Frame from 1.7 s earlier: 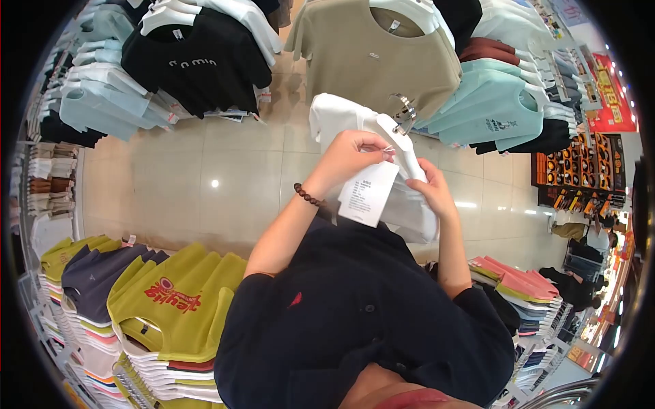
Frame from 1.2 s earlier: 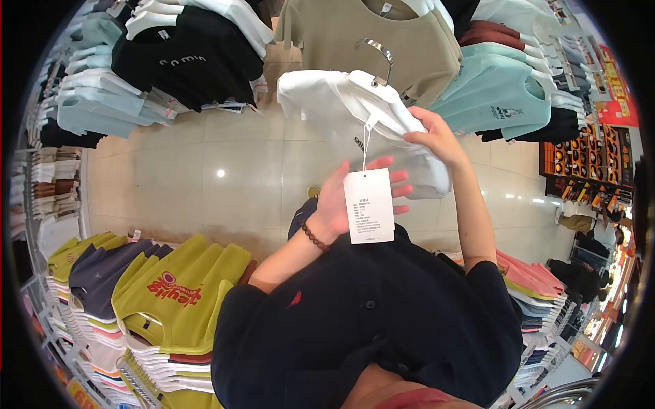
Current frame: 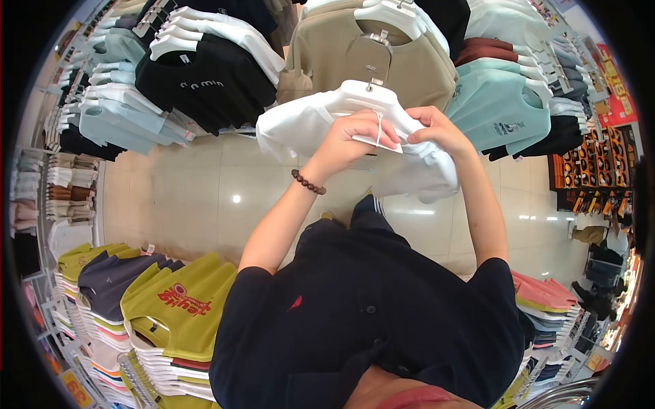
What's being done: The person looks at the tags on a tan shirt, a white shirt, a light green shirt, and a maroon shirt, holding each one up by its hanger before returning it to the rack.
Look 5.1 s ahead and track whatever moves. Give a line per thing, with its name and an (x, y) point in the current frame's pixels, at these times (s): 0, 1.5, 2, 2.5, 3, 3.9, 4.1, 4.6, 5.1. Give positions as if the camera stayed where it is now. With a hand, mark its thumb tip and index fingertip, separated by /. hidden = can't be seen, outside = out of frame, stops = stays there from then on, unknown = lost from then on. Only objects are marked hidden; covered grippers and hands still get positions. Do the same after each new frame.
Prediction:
white T-shirt on a hanger: (363, 143) (364, 140) (370, 143) (382, 134) (376, 167) (395, 157) (402, 141) (433, 130) (431, 158)
left hand: (379, 147)/(390, 146) (304, 136)/(294, 125) (310, 127)/(302, 118) (354, 198)/(345, 174) (390, 237)/(397, 205) (353, 127)/(343, 118) (361, 116)/(350, 108) (431, 116)/(427, 127) (426, 159)/(424, 167)
right hand: (412, 140)/(396, 127) (412, 117)/(416, 111) (425, 115)/(422, 109) (346, 209)/(355, 177) (409, 190)/(413, 170) (446, 150)/(441, 139) (450, 138)/(450, 125) (465, 139)/(459, 122) (457, 173)/(447, 158)

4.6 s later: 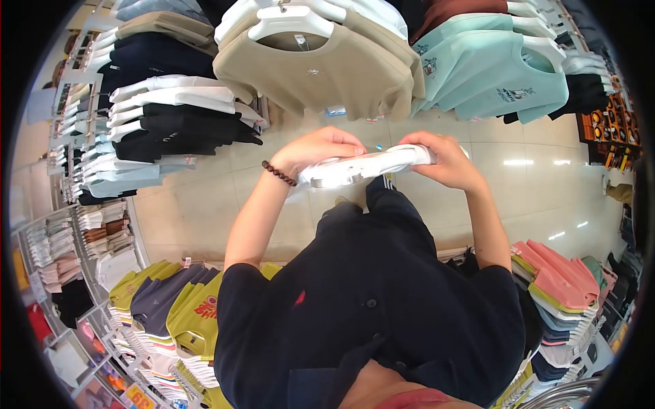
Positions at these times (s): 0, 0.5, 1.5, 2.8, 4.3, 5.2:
white T-shirt on a hanger: (366, 166) (384, 185) (395, 173) (447, 0) outside outside
left hand: (360, 149)/(363, 158) (377, 187)/(376, 197) (382, 159)/(386, 170) outside (384, 49)/(403, 35) unknown
right hand: (415, 166)/(404, 144) (422, 195)/(411, 175) (441, 184)/(436, 171) outside outside (437, 156)/(435, 156)

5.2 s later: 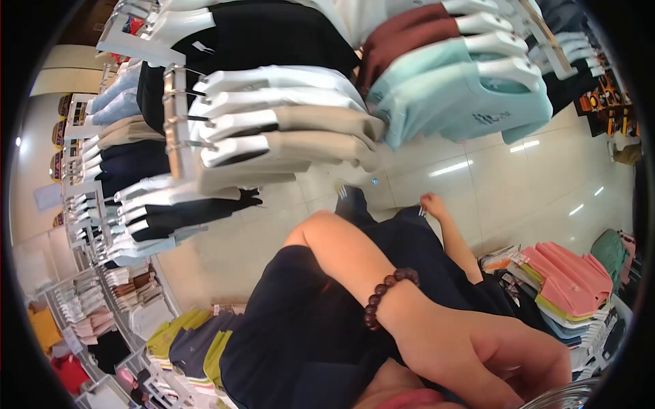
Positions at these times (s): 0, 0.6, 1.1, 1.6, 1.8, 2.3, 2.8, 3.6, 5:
light green T-shirt on a hanger: (466, 102) (466, 102) (481, 103) (492, 117) (507, 137) (522, 171) (503, 189) (510, 175) (515, 195)
right hand: (420, 199)/(419, 197) (475, 234)/(473, 236) (533, 88)/(537, 74) (556, 125)/(560, 113) (558, 143)/(562, 131) (563, 173)/(563, 163) (550, 187)/(547, 175) (556, 181)/(554, 171) (558, 204)/(556, 193)

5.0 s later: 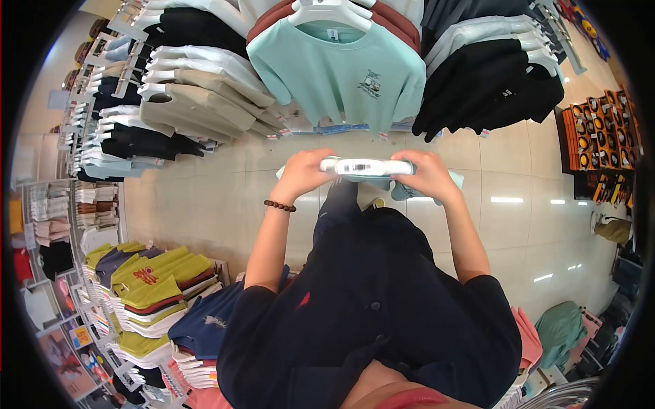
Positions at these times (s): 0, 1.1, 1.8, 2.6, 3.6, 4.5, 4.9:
light green T-shirt on a hanger: (366, 174) (374, 164) (342, 224) (286, 194) (302, 179) (278, 184) (281, 193)
left hand: (342, 175)/(335, 160) (263, 296)/(274, 266) (162, 389)/(168, 404) (174, 392)/outside (264, 197)/(271, 194) (236, 265)/(248, 252) (246, 265)/(256, 255)
right hand: (396, 179)/(393, 163) (399, 186)/(404, 171) (377, 223)/(378, 196) (309, 182)/(320, 143) (332, 9)/outside (343, 75)/(334, 54) (303, 124)/(293, 106)

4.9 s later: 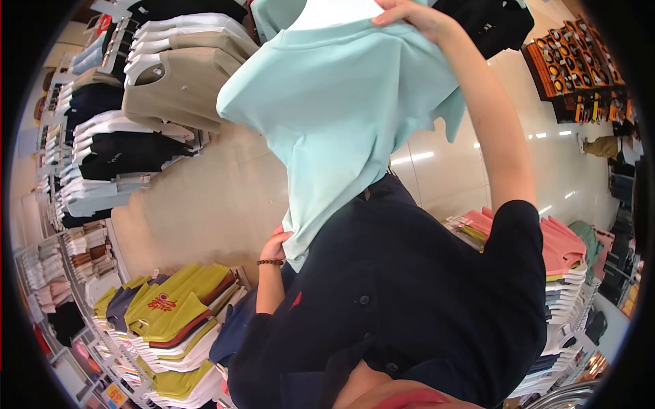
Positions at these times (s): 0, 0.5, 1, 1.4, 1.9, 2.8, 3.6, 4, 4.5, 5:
light green T-shirt on a hanger: (338, 118) (330, 118) (354, 102) (336, 87) (338, 107) (343, 152) (357, 146) (359, 143) (369, 128) (362, 46)
left hand: (292, 234)/(298, 221) (292, 119)/(272, 96) (323, 72)/(314, 75) (316, 38)/(303, 44) (312, 87)/(294, 66) (330, 155)/(336, 138) (326, 119)/(325, 125) (330, 118)/(329, 123) (345, 98)/(342, 103) outside
right hand: (375, 26)/(353, 17) (353, 77)/(331, 67) (379, 62)/(381, 57) (382, 19)/(381, 21) (374, 114)/(367, 99) (377, 125)/(386, 133) (392, 111)/(394, 121) (393, 112)/(390, 118) (407, 133)/(403, 109) outside

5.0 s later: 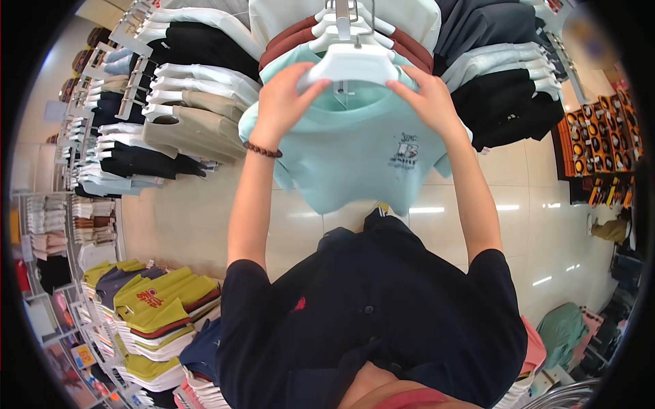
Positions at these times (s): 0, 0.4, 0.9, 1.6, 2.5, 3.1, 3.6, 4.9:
light green T-shirt on a hanger: (353, 148) (350, 111) (346, 117) stops
maroon T-shirt on a hanger: (289, 44) (289, 44) (389, 41) (475, 155) (341, 269) (288, 232) (304, 225) (308, 236)
left hand: (327, 86)/(315, 72) (325, 79)/(313, 62) (374, 150)/(374, 132) (432, 170)/(441, 151) (326, 260)/(349, 264) (273, 223)/(301, 236) (288, 231)/(315, 230) (307, 275)/(302, 251)
right hand: (387, 88)/(394, 75) (394, 56)/(393, 47) (387, 52)/(393, 43) (516, 192)/(527, 177) (398, 286)/(402, 260) (328, 237)/(321, 214) (337, 236)/(331, 212) (333, 256)/(337, 238)

